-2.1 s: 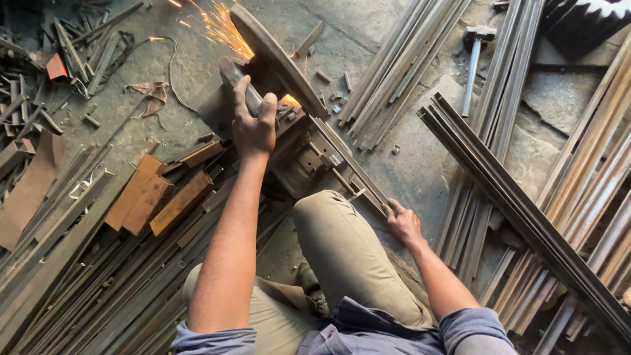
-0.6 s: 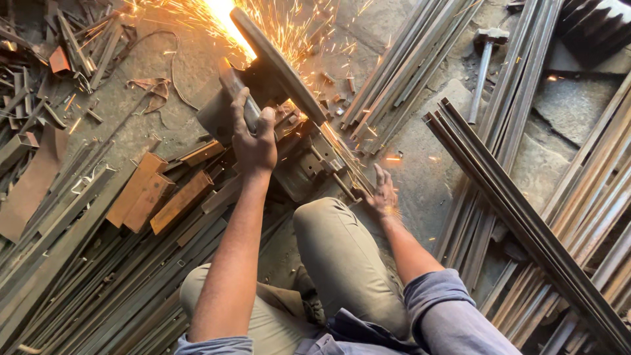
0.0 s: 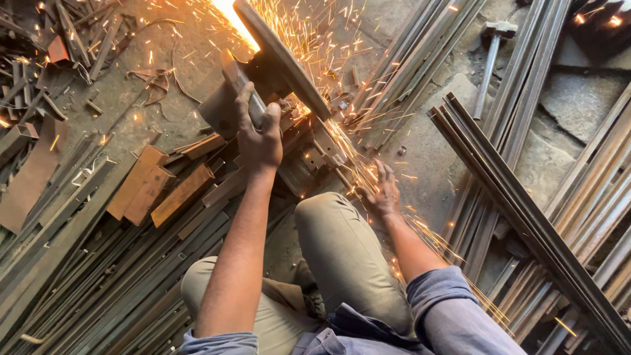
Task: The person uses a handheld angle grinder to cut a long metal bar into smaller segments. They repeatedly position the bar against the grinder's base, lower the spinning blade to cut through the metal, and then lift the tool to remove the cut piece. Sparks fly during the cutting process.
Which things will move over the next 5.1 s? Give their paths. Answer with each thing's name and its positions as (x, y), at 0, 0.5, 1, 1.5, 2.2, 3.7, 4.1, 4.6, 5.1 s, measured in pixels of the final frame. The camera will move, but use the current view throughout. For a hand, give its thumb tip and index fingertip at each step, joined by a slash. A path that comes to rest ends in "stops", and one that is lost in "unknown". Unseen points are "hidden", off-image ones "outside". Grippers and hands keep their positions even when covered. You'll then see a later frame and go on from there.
chop saw cutting head: (268, 67) (268, 71) (267, 76) (269, 58) (270, 54) (270, 70) (270, 72) (270, 58) (266, 57)
long steel angle bar: (365, 177) (364, 178) (364, 181) (369, 173) (370, 182) (369, 183) (369, 181) (370, 180) (378, 183)
left hand: (274, 106)/(249, 83) (275, 109)/(251, 87) (279, 112)/(252, 89) (255, 75)/(237, 56) (250, 61)/(232, 46) (269, 84)/(247, 64) (274, 91)/(250, 71) (255, 69)/(236, 52) (243, 60)/(228, 46)
right hand: (358, 189)/(378, 160) (355, 190)/(377, 161) (360, 191)/(378, 161) (370, 180)/(379, 183) (378, 202)/(376, 201) (381, 208)/(385, 201) (382, 207)/(385, 198) (381, 205)/(386, 190) (384, 195)/(391, 198)

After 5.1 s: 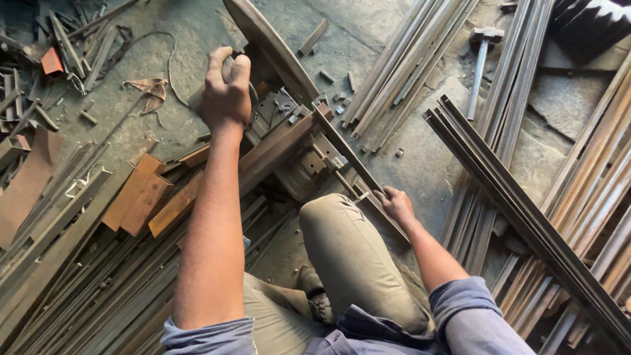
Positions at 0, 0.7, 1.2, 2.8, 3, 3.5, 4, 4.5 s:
chop saw cutting head: (262, 55) (248, 49) (246, 60) (242, 52) (240, 51) (242, 51) (242, 56) (250, 68)
long steel angle bar: (369, 181) (374, 182) (378, 196) hidden (467, 144) (379, 195) (370, 189) (360, 179)
left hand: (241, 57)/(226, 46) (211, 41)/(207, 34) (210, 53)/(202, 53) (245, 67)/(219, 48) (243, 60)/(217, 45) (235, 54)/(214, 40) (204, 37)/(195, 39) (242, 68)/(217, 58)
right hand: (375, 192)/(382, 196) (423, 193)/(414, 201) (459, 245)/(426, 247) unknown

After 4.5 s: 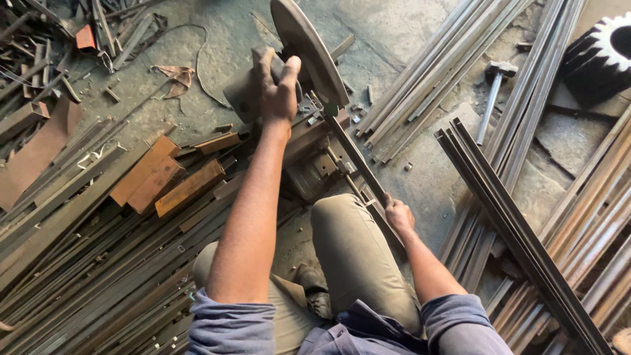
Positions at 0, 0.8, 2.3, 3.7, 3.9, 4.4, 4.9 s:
left hand: (293, 59)/(268, 48) (299, 69)/(276, 57) (298, 76)/(279, 61) (299, 83)/(282, 68) stops
right hand: (386, 193)/(388, 200) (383, 194)/(382, 201) (380, 199)/(381, 200) (368, 207)/(377, 199) stops

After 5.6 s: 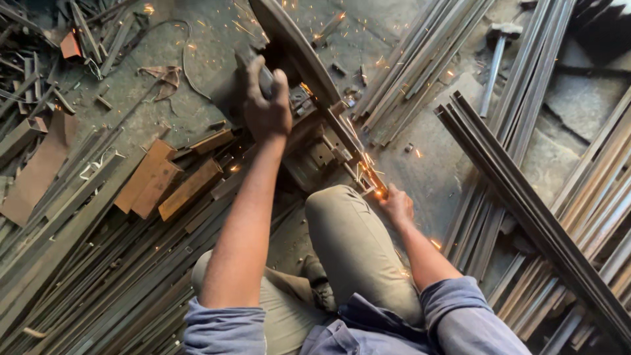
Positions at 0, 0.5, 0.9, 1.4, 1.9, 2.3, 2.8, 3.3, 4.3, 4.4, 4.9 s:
chop saw cutting head: (282, 55) (283, 41) (281, 43) (276, 42) (278, 42) (275, 43) (275, 44) (275, 43) (276, 46) (275, 46) (279, 40)
long steel angle bar: (373, 176) (383, 175) (389, 182) (404, 184) (421, 196) (426, 191) (411, 195) (398, 197) stops
left hand: (278, 74)/(259, 59) (254, 31)/(241, 25) (249, 27)/(239, 23) (248, 27)/(236, 23) (251, 32)/(238, 28) (247, 28)/(232, 23) (248, 30)/(234, 25) (250, 30)/(235, 25) (258, 45)/(243, 34) (258, 45)/(243, 36) (252, 29)/(239, 25)
right hand: (378, 199)/(387, 192) (387, 192)/(395, 184) (405, 204)/(408, 202) (412, 197)/(417, 215) (431, 212)/(435, 232) (433, 206)/(434, 227) (421, 210)/(428, 231) (409, 216)/(417, 227) (404, 214)/(412, 219) stops

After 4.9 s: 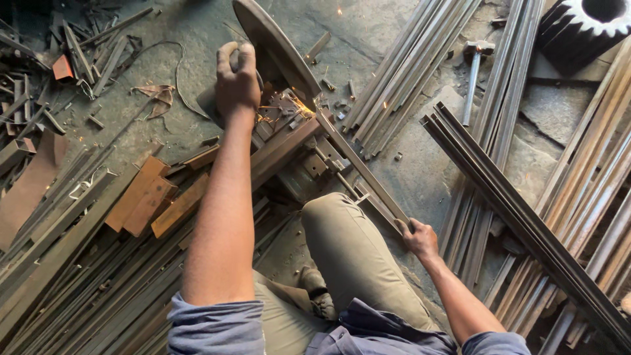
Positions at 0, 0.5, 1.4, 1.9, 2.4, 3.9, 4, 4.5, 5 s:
chop saw cutting head: (270, 53) (268, 45) (267, 48) (269, 46) (275, 53) (277, 61) (276, 65) (277, 58) (278, 50)
long steel angle bar: (388, 202) (389, 204) (387, 204) (398, 216) (403, 234) hidden hidden hidden hidden
long dark steel angle bar: (521, 237) (521, 237) (521, 237) (521, 237) (521, 237) (521, 237) (521, 237) (521, 237) (531, 247)
left hand: (245, 44)/(231, 41) (235, 26)/(229, 27) (237, 33)/(229, 34) (241, 39)/(231, 35) (244, 49)/(233, 46) (247, 58)/(235, 56) (248, 60)/(234, 57) (252, 58)/(238, 54) (242, 46)/(238, 42)
right hand: (397, 221)/(406, 222) (397, 224)/(408, 228) (399, 226)/(406, 219) (426, 257)/(437, 246) (434, 280)/(435, 290) (425, 147)/(436, 136) (437, 150)/(451, 139) (459, 165)/(488, 151) (453, 188)/(485, 166)

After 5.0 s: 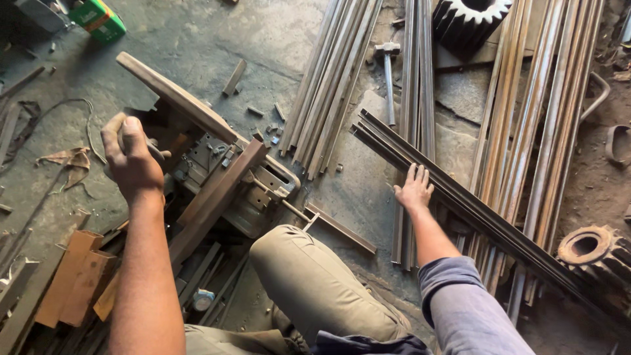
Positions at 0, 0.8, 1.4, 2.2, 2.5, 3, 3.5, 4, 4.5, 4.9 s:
chop saw cutting head: (174, 110) (165, 107) (167, 113) (168, 114) (169, 110) (177, 103) (177, 101) (177, 97) (175, 105) (170, 101)
long dark steel angle bar: (471, 221) (461, 227) (445, 231) (368, 232) (372, 232) (379, 243) (386, 254) (386, 244) (389, 247) (391, 248)
left hand: (129, 119)/(127, 112) (126, 116)/(122, 110) (134, 114)/(121, 109) (140, 114)/(125, 109) (139, 110)/(123, 105) (129, 104)/(126, 97) (119, 108)/(119, 99) (114, 113)/(125, 103) (108, 126)/(127, 118) (100, 120)/(125, 116)
right hand: (393, 186)/(415, 160) (387, 188)/(400, 180) (386, 192)/(393, 196) (310, 187)/(318, 190) (321, 204)/(328, 199) (316, 207)/(324, 199) (319, 210)/(323, 198) (363, 224)/(370, 226) (357, 228)/(369, 230) (362, 236)/(370, 231)

